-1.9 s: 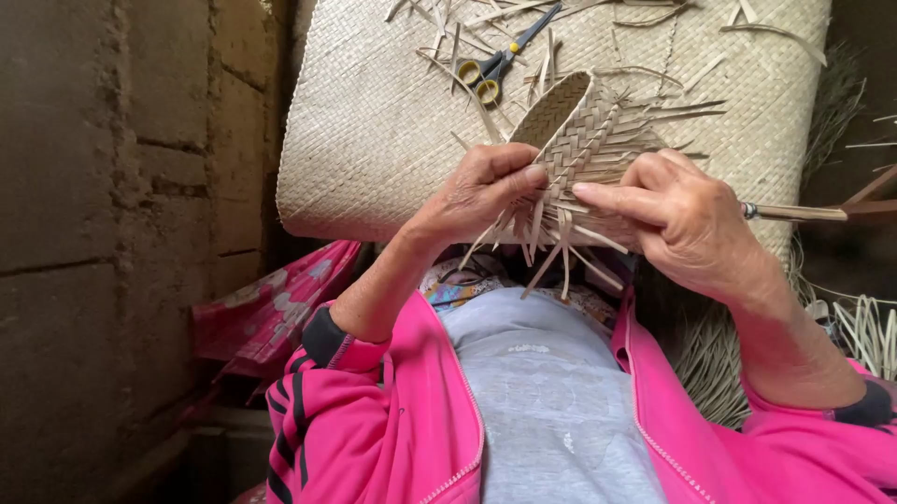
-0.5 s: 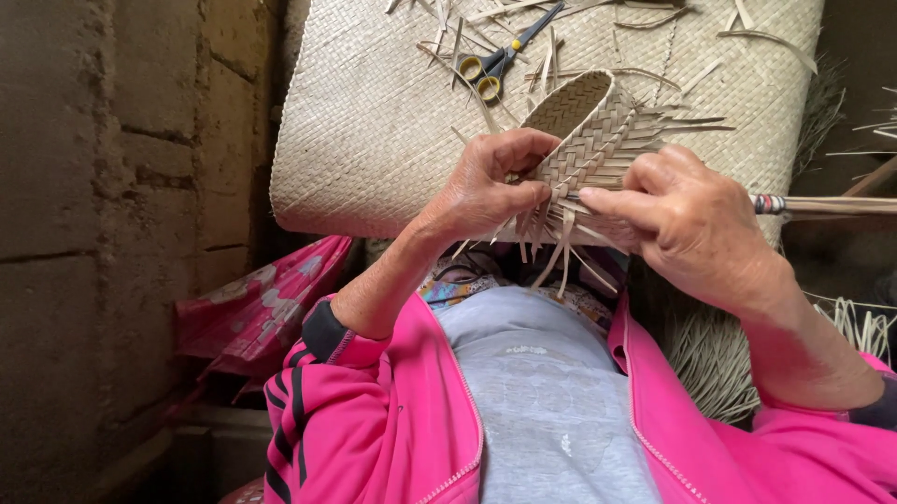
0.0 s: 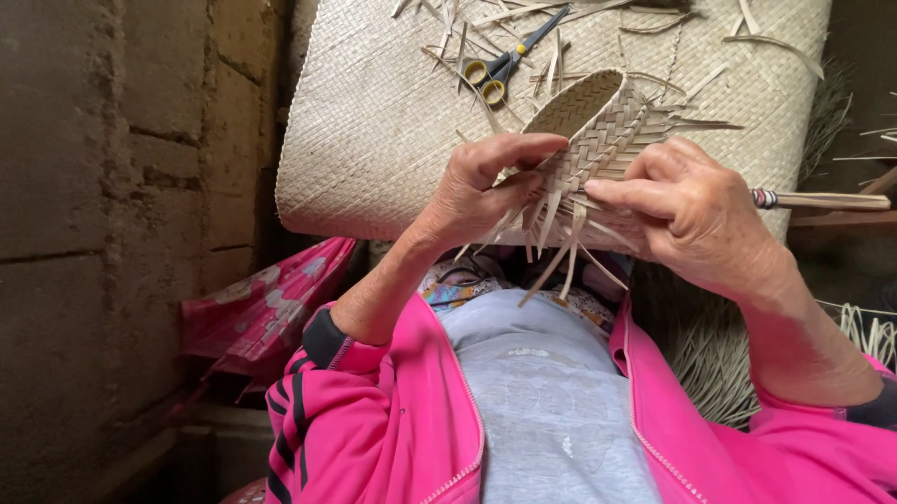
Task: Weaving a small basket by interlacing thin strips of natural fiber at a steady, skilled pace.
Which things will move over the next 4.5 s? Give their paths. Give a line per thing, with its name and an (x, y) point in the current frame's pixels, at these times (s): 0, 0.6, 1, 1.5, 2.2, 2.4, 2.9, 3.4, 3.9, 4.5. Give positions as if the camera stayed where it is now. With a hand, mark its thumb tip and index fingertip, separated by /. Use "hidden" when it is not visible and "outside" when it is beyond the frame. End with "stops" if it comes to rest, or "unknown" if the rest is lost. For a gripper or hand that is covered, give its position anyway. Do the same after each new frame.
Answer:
small woven basket: (591, 151) (596, 138) (595, 137) (596, 135) (587, 133) (583, 132) (582, 135) stops
long wooden-handled weaving needle: (762, 199) (751, 185) (751, 183) (734, 191) (719, 195) stops
left hand: (536, 188)/(562, 144) (543, 201)/(568, 162) (550, 197)/(569, 169) (564, 202)/(566, 185) (564, 184)/(546, 159) (551, 171)/(557, 150) (533, 187)/(532, 182) (535, 191)/(532, 184) (540, 192)/(537, 185) (523, 151)/(519, 146)
right hand: (603, 217)/(590, 192) (621, 195)/(596, 180) (619, 196)/(595, 181) (610, 188)/(586, 172) (594, 193)/(575, 180) (593, 194)/(574, 179) (595, 196)/(575, 181) (592, 201)/(577, 185) (595, 198)/(579, 185) (591, 189)/(564, 193)

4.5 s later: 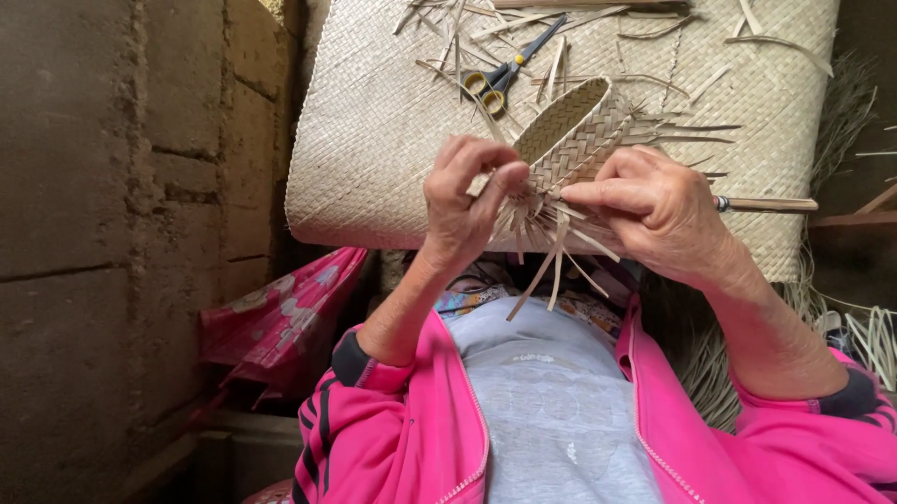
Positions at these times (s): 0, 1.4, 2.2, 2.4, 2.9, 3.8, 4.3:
long wooden-handled weaving needle: (722, 203) (787, 240) (758, 225) (761, 225) (768, 224) (775, 249) (786, 229)
left hand: (524, 161)/(519, 156) (546, 192)/(548, 205) (547, 205)/(561, 166) (547, 203)/(554, 158) (548, 203)/(557, 158) (554, 191)/(567, 156) (555, 196)/(567, 151)
right hand: (592, 197)/(565, 201) (661, 237)/(617, 194) (635, 212)/(587, 182) (622, 220)/(585, 190) (620, 231)/(583, 199) (644, 242)/(587, 211) (629, 225)/(604, 191)

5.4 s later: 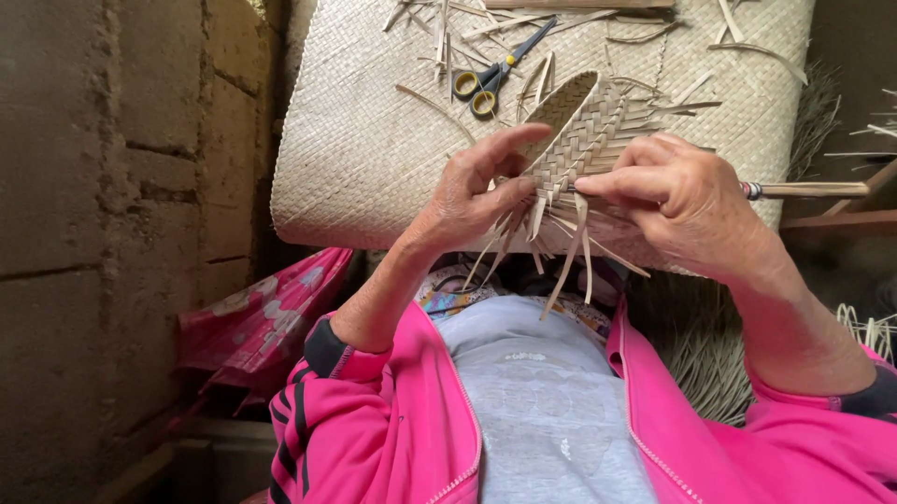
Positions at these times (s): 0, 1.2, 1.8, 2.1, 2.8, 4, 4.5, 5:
small woven basket: (583, 150) (588, 155) (591, 154) (596, 148) (586, 150) (577, 140) (572, 145) (566, 140)
long wooden-handled weaving needle: (750, 190) (786, 216) (777, 208) (767, 198) (740, 200) (716, 207) (706, 213) (698, 206)
left hand: (529, 191)/(549, 138) (544, 199)/(560, 152) (545, 199)/(563, 150) (544, 192)/(556, 129) (537, 210)/(550, 159) (533, 210)/(542, 172) (546, 207)/(545, 197) (539, 172)/(534, 163)
right hand: (615, 209)/(581, 191) (613, 226)/(601, 198) (599, 234)/(592, 201) (611, 217)/(593, 189) (602, 205)/(589, 194) (594, 194)/(576, 181) (582, 202)/(568, 187) (579, 196)/(559, 184)

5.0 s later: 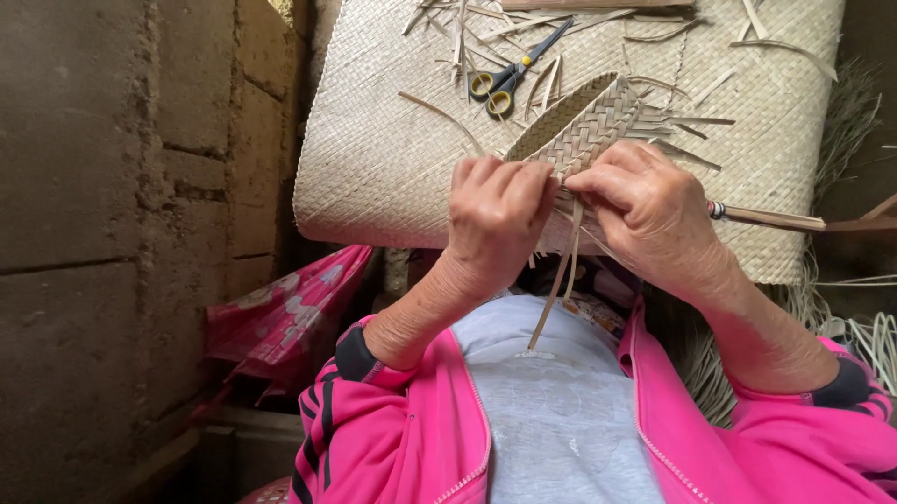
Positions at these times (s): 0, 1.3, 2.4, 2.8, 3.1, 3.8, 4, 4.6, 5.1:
small woven basket: (580, 141) (580, 149) (582, 146) (585, 151) (580, 152) (586, 156) (587, 159) (586, 161) (584, 154)
long wooden-handled weaving needle: (716, 210) (724, 208) (730, 210) (739, 218) (754, 237) (771, 258) (774, 256) (790, 266) (764, 241)
left hand: (552, 174)/(548, 165) (541, 198)/(539, 190) (537, 185)/(526, 165) (543, 178)/(549, 188) (548, 210)/(555, 192) (554, 206)/(560, 202) (563, 214)/(566, 204) (562, 212)/(551, 216) (555, 176)/(551, 205)
right hand: (593, 198)/(573, 186) (591, 200)/(575, 203) (605, 200)/(569, 199) (616, 209)/(561, 198) (612, 224)/(582, 190) (628, 240)/(603, 194) (623, 228)/(607, 189) (667, 234)/(628, 200) (631, 220)/(599, 189)

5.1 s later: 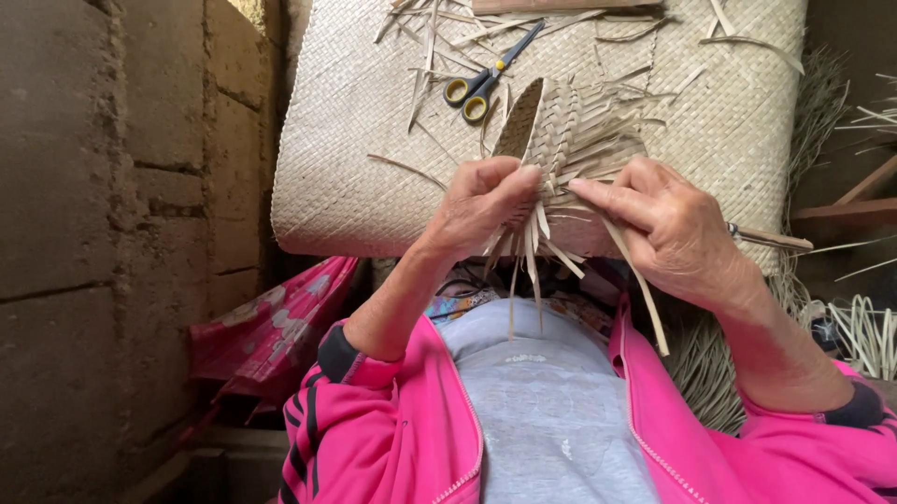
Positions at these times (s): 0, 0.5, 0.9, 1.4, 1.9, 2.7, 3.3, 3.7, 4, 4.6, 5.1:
long wooden-handled weaving needle: (734, 231) (762, 215) (773, 210) (763, 197) (769, 206) (721, 188) (707, 189) (713, 194) (709, 198) (696, 199) (693, 201)
left hand: (530, 176)/(529, 205) (535, 203)/(540, 157) (534, 205)/(544, 159) (528, 206)/(544, 158) (531, 208)/(545, 162) (527, 218)/(536, 160) (536, 223)/(535, 216) (521, 210)/(516, 178) (533, 212)/(532, 202) (534, 192)/(527, 174) (526, 187)/(530, 173)
right hand: (607, 216)/(573, 187) (614, 219)/(581, 183) (598, 220)/(585, 188) (584, 214)/(580, 188) (596, 224)/(581, 192) (584, 209)/(568, 200) (575, 200)/(556, 185) (590, 190)/(563, 177) (581, 199)/(557, 181) (568, 198)/(549, 182) (562, 201)/(544, 178)

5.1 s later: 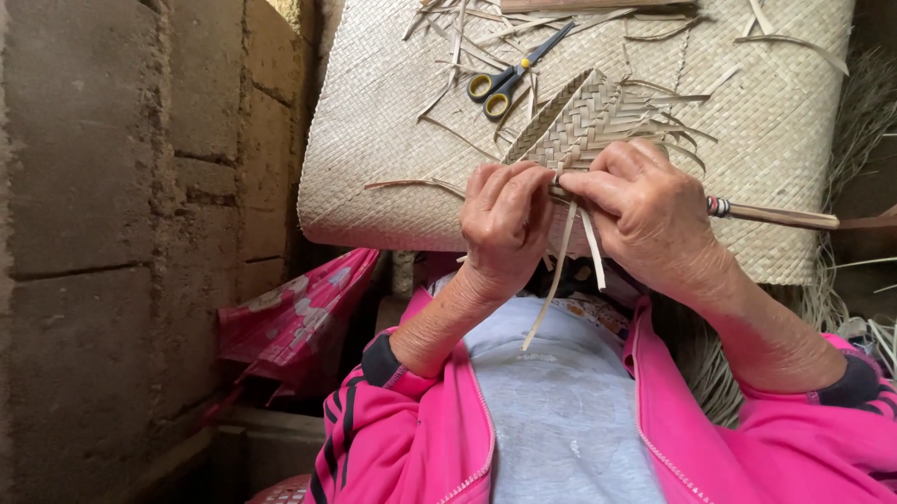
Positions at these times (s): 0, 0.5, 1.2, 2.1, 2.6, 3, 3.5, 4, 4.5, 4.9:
long wooden-handled weaving needle: (718, 207) (711, 210) (719, 201) (723, 200) (727, 195) (731, 196) (747, 207) (753, 225) (768, 227) (665, 225)
left hand: (546, 187)/(550, 173) (525, 192)/(525, 183) (535, 200)/(533, 196) (537, 196)/(535, 186) (544, 194)/(533, 181) (541, 201)/(531, 172) (535, 176)/(540, 194) (555, 218)/(555, 195) (539, 181)/(547, 197) (547, 188)/(531, 204)
right hand: (581, 202)/(564, 179) (578, 206)/(562, 185) (596, 209)/(569, 191) (596, 208)/(570, 191) (593, 207)/(573, 192) (589, 205)/(569, 188) (608, 218)/(574, 196) (610, 223)/(573, 188) (620, 219)/(590, 184) (678, 190)/(649, 149)

